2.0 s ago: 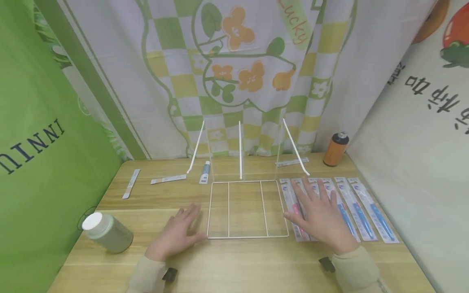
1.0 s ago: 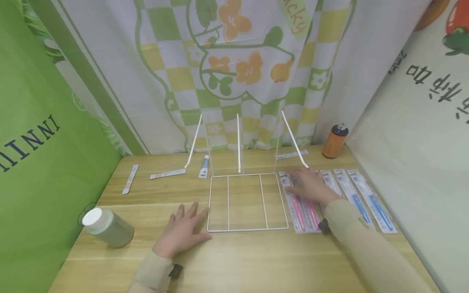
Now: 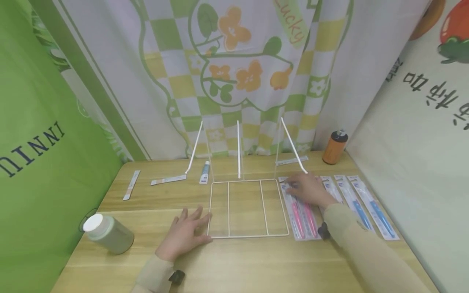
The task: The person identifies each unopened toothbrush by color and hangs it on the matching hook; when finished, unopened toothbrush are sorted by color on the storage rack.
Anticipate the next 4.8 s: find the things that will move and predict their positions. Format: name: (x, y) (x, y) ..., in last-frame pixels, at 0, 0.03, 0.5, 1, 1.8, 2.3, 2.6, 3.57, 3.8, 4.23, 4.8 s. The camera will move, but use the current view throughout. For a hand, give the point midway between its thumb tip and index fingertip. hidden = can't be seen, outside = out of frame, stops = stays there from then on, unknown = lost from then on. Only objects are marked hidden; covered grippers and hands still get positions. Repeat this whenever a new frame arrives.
packaged pink toothbrush: (292, 208) (292, 208) (292, 206) (286, 199) (259, 200) (245, 205) (242, 201) (241, 158) (239, 153) (238, 149) (238, 149)
right hand: (288, 186) (288, 185) (290, 181) (285, 175) (263, 186) (247, 193) (244, 188) (243, 147) (243, 142) stops

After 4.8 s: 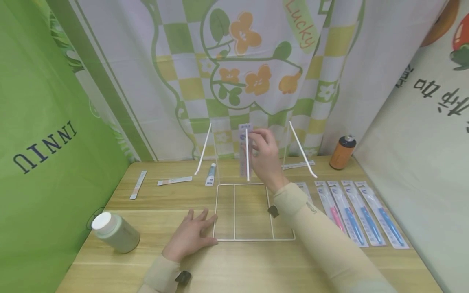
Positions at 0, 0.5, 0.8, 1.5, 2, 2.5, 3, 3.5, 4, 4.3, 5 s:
packaged pink toothbrush: (245, 151) (246, 151) (257, 147) stops
packaged pink toothbrush: (304, 190) (304, 190) (304, 190) (304, 190) (304, 190) (304, 190) (304, 190) (304, 190) (312, 214) (312, 213) (299, 200)
right hand: (249, 142) (250, 142) (254, 146) (291, 165) (309, 177) (311, 187) (310, 188) (305, 187) (303, 191) (304, 189) (294, 177)

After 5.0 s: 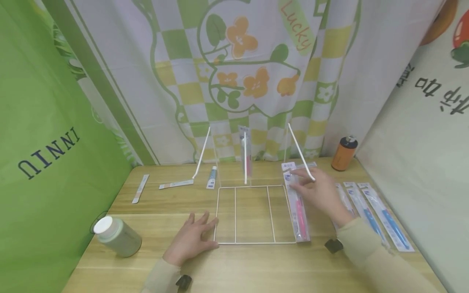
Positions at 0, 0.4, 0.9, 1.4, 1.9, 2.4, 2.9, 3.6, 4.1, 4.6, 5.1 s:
packaged pink toothbrush: (296, 203) (283, 200) (269, 199) (256, 213) (251, 207) (247, 186) (246, 167) (245, 161) stops
right hand: (294, 179) (282, 177) (271, 183) (259, 198) (251, 195) (251, 175) (250, 157) (250, 151) (251, 151) (255, 155) (283, 160)

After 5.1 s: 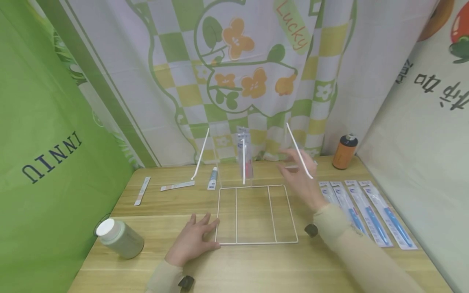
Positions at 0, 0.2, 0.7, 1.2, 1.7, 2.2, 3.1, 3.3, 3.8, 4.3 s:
packaged pink toothbrush: (328, 195) (328, 195) (328, 195) (328, 195) (328, 195) (328, 195) (335, 216) (334, 216) (327, 212) (310, 208)
right hand: (282, 159) (293, 159) (316, 167) (324, 177) (327, 184) (328, 190) (330, 190) (329, 188) (324, 182) (313, 176)

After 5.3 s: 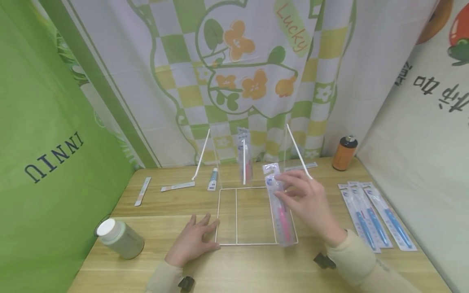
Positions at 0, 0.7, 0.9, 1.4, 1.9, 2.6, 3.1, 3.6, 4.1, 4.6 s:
packaged pink toothbrush: (279, 205) (257, 213) (253, 215) (250, 203) (246, 181) (245, 169) stops
right hand: (279, 186) (260, 199) (255, 200) (251, 191) (252, 172) (250, 160) (250, 160) (252, 160) (266, 164) (306, 168)

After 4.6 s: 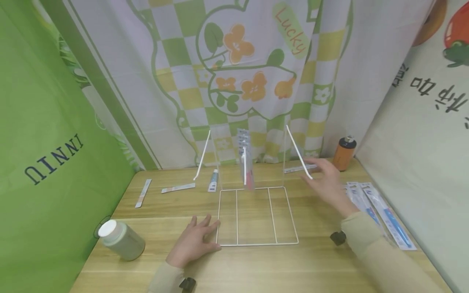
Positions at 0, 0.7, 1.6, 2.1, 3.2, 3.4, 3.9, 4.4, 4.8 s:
packaged blue toothbrush: (358, 217) (358, 217) (355, 216) (354, 217) (350, 215) (347, 213) (334, 204) (329, 207) (327, 212)
right hand: (305, 169) (341, 177) (342, 187) (341, 193) (339, 189) (337, 186) (331, 177) (330, 185) (326, 196)

